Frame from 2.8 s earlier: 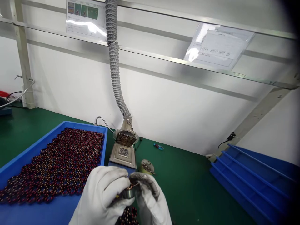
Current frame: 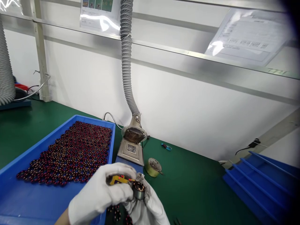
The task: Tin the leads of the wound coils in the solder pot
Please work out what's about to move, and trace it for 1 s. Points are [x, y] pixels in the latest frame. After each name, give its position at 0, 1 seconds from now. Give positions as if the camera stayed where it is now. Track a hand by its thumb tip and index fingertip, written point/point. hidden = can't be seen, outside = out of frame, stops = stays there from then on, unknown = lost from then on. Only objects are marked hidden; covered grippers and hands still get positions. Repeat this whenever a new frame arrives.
wound coil in metal ring: [139, 190] [139, 205]
left hand: [129, 190]/[135, 180] [142, 181]/[147, 175]
right hand: [142, 186]/[139, 180] [134, 192]/[135, 193]

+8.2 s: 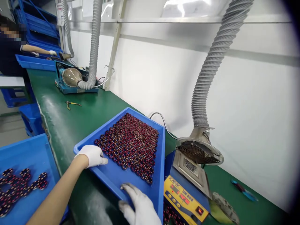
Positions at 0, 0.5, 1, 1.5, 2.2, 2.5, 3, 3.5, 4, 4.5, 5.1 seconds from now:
small pile of wound coils: [173, 217] [173, 217] [173, 217] outside outside outside outside hidden outside stops
left hand: [109, 160]/[103, 161] [107, 158]/[103, 155] unknown
right hand: [122, 203]/[122, 186] [107, 168]/[108, 166] [115, 209]/[123, 187] [164, 213]/[159, 201] outside outside outside outside unknown

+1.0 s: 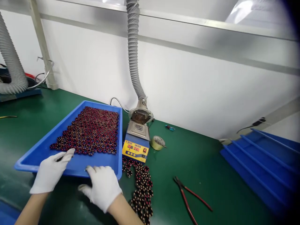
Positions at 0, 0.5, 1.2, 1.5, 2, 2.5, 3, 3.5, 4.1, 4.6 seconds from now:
wound coil in metal ring: hidden hidden hidden hidden hidden hidden hidden [171, 150] [158, 150] hidden
small pile of wound coils: [140, 187] [138, 205] [144, 200] [150, 201] [156, 198] [171, 208] [148, 163] stops
right hand: [79, 188]/[86, 169] [124, 167]/[120, 162] [138, 172]/[134, 170] [141, 177]/[135, 178] [148, 170]/[144, 168] [171, 158]/[170, 155] [270, 200]/[260, 190] [177, 147]/[169, 140] [165, 144]/[161, 141] [156, 155]/[162, 144]

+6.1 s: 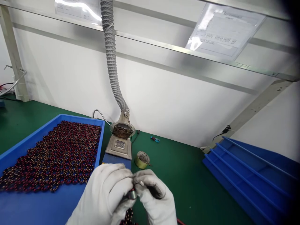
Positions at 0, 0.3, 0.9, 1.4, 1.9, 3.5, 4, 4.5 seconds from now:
wound coil in metal ring: [132, 193] [130, 187] [124, 178] [123, 180] [123, 182] [123, 179] [122, 181] [121, 183]
left hand: [129, 192]/[134, 181] [126, 186]/[132, 180] [118, 183]/[123, 182] [114, 176]/[118, 179] [108, 171]/[112, 175] [110, 183]/[114, 183] [112, 164]/[115, 160] [109, 170]/[110, 163]
right hand: [137, 185]/[139, 186] [154, 180]/[155, 177] [122, 182]/[124, 171] [123, 178]/[124, 171] [124, 179]/[122, 172] [124, 180]/[127, 170] unknown

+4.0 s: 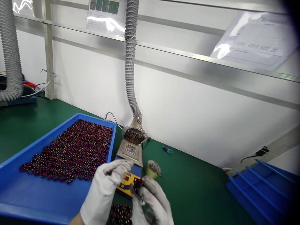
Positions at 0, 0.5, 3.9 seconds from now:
wound coil in metal ring: [137, 186] [136, 188] [145, 155]
left hand: [129, 166]/[131, 163] [126, 172]/[127, 165] unknown

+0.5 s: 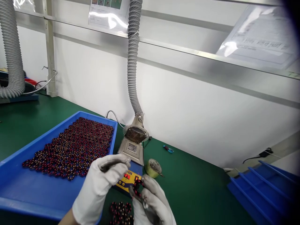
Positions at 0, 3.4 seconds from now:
wound coil in metal ring: [138, 187] [147, 154]
right hand: [137, 192]/[142, 194] [147, 152]/[147, 151]

